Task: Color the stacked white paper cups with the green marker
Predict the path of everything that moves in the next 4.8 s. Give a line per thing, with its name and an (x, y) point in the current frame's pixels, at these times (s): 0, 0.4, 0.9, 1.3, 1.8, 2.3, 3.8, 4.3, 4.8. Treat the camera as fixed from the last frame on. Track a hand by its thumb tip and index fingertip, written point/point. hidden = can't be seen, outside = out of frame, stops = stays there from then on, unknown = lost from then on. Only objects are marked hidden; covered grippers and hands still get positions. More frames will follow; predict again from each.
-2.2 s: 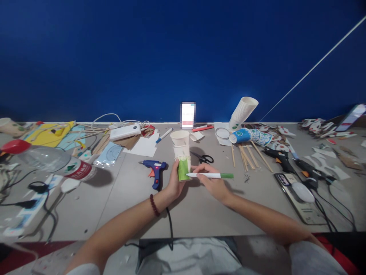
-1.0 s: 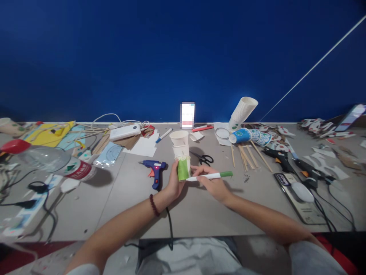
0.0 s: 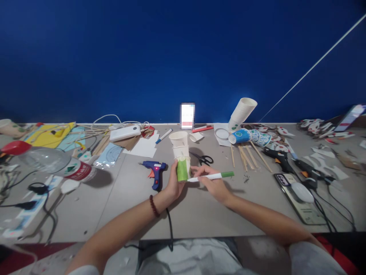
green marker with white barrel: (211, 177) (213, 176) (212, 177) (213, 174) (211, 169) stops
right hand: (197, 177)/(197, 179) (199, 173)/(198, 175) (197, 174)/(196, 175) (198, 170)/(198, 169) (199, 166)/(199, 165) (199, 165)/(199, 164) (199, 168)/(199, 170) (198, 167)/(199, 169) (199, 165)/(199, 165)

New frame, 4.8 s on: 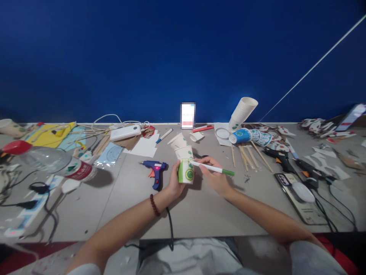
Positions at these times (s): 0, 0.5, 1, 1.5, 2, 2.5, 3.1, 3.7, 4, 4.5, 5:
right hand: (199, 165)/(200, 165) (199, 169)/(200, 171) (199, 167)/(200, 168) (199, 167)/(200, 168) (200, 166)/(200, 167) (200, 167)/(200, 167) (200, 166)/(200, 167) (199, 169)/(200, 170) (199, 170)/(200, 171) (200, 166)/(200, 166) (199, 170)/(200, 173)

